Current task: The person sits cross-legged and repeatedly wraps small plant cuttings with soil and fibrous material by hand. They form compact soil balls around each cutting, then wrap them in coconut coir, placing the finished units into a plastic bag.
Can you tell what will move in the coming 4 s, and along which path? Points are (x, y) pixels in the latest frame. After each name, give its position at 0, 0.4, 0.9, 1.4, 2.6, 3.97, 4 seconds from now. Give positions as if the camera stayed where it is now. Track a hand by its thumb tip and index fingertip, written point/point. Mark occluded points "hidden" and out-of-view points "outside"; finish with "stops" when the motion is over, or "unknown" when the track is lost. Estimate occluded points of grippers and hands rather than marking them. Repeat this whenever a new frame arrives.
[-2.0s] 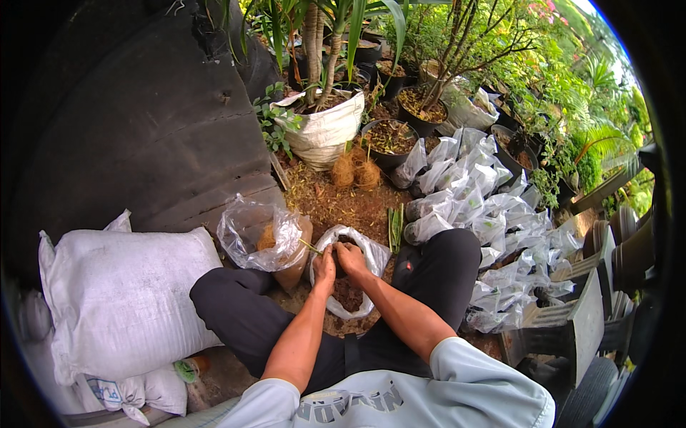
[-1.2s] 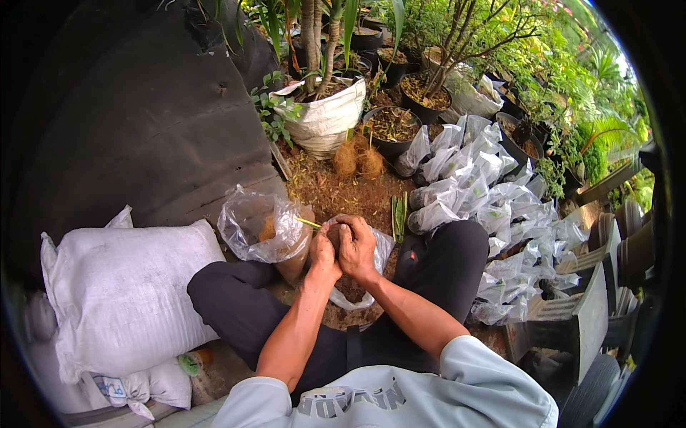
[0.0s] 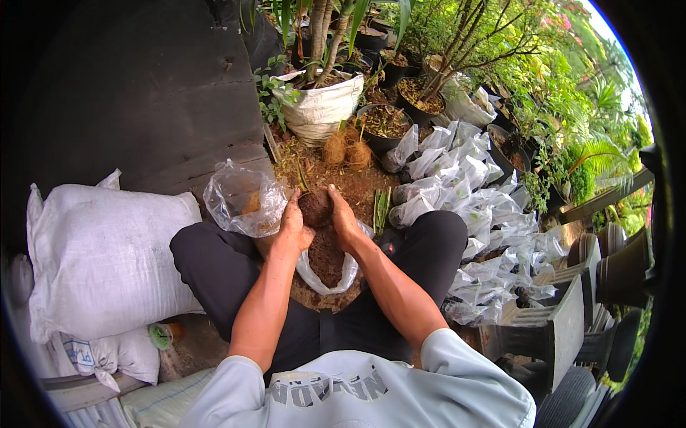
soil ball with green cutting: (315, 208) (320, 220) (332, 235) hidden hidden (331, 246) (331, 246)
clear plastic bag of coir: (247, 203) (247, 203) (247, 203) (247, 203) (247, 203) (274, 210) (273, 209)
left hand: (298, 189)/(318, 189) (306, 194)/(316, 201) (296, 205)/(309, 221) (292, 202)/(320, 211) (294, 199)/(323, 207) (309, 246)/(296, 232) (304, 236)/(291, 223)
right hand: (331, 186)/(319, 191) (315, 239)/(317, 203) (325, 242)/(344, 222) (316, 213)/(319, 201) (312, 215)/(313, 210) (287, 197)/(291, 188) (290, 198)/(294, 188)

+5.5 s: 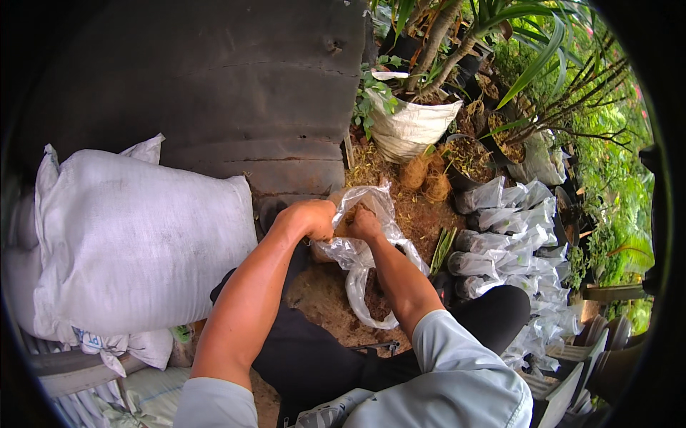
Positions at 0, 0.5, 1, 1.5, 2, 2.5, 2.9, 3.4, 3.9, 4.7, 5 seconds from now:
clump of coconut coir: hidden (356, 209) (368, 205) (364, 185) (355, 169) (340, 152) (364, 140) (372, 133) (351, 120) (318, 111) (279, 110)
left hand: (324, 242)/(319, 228) (306, 215)/(305, 209) (310, 211)/(314, 200) (347, 173)/(340, 158) (343, 154)/(345, 151) (324, 140)/(314, 136) (360, 141)/(361, 133) (361, 153)/(364, 144) (350, 130)/(343, 120) (312, 120)/(301, 109) (279, 118)/(271, 112)
right hand: (352, 220)/(357, 211) (363, 206)/(365, 200) (392, 203)/(385, 200) (408, 164)/(400, 164) (378, 165)/(375, 153) (436, 102)/(436, 92) (372, 149)/(375, 139) (385, 154)/(384, 137) (442, 131)/(454, 119) (460, 135)/(460, 138) (445, 164)/(448, 153)

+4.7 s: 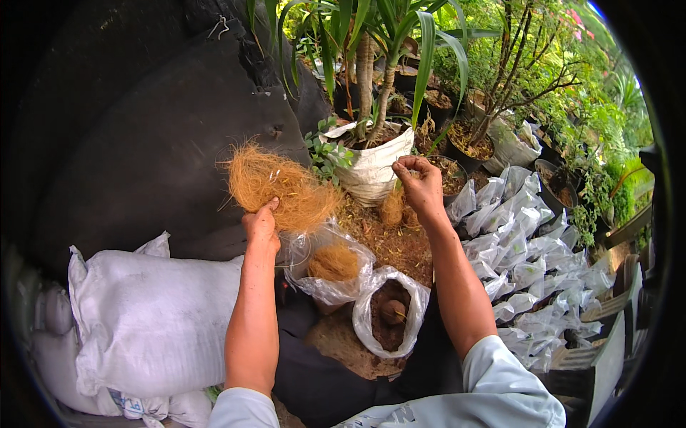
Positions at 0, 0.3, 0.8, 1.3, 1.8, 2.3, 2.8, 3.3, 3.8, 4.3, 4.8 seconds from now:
clump of coconut coir: (279, 189) (249, 196) (318, 192) (323, 193) (319, 187) (332, 194) (331, 201) (324, 197) (279, 192) (296, 200) (306, 206)
left hand: (275, 198)/(266, 191) (250, 203)/(244, 200) (318, 208)/(313, 195) (324, 204)/(318, 193) (321, 202)/(317, 193) (330, 214)/(325, 201) (334, 213)/(328, 199) (324, 209)/(319, 199) (280, 201)/(279, 191) (293, 210)/(295, 203) (299, 215)/(304, 208)
right hand: (394, 167)/(397, 169) (398, 195)/(399, 184) (346, 201)/(349, 185) (367, 181)/(376, 164) (343, 201)/(346, 197) (352, 202)/(354, 194) (344, 210)/(346, 197) (348, 207)/(353, 190) (404, 290)/(403, 283) (400, 329)/(388, 303) (397, 329)/(389, 302)

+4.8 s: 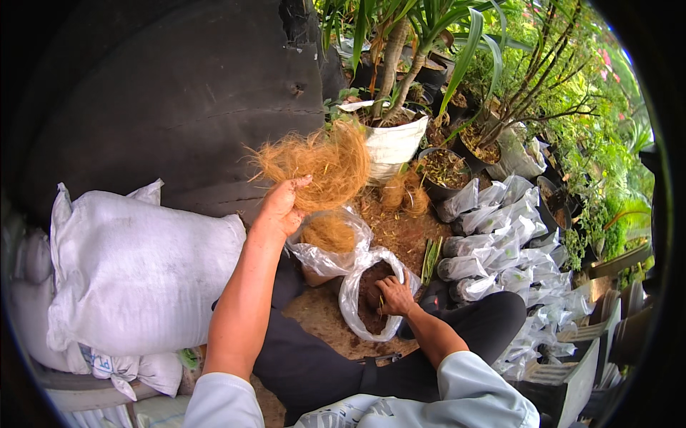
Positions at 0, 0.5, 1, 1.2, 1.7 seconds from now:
soil ball with green cutting: (383, 295) (428, 232) (392, 201) (393, 204) (372, 188)
clump of coconut coir: (317, 168) (360, 198) (378, 194) (388, 194) (372, 179)
left hand: (309, 176)/(314, 171) (347, 194)/(348, 187) (368, 186)/(385, 188) (373, 186)/(387, 189) (342, 173)/(359, 168)
right hand: (381, 312)/(377, 284) (422, 258)/(428, 204) (387, 227)/(394, 188) (380, 229)/(394, 183) (397, 214)/(396, 197)

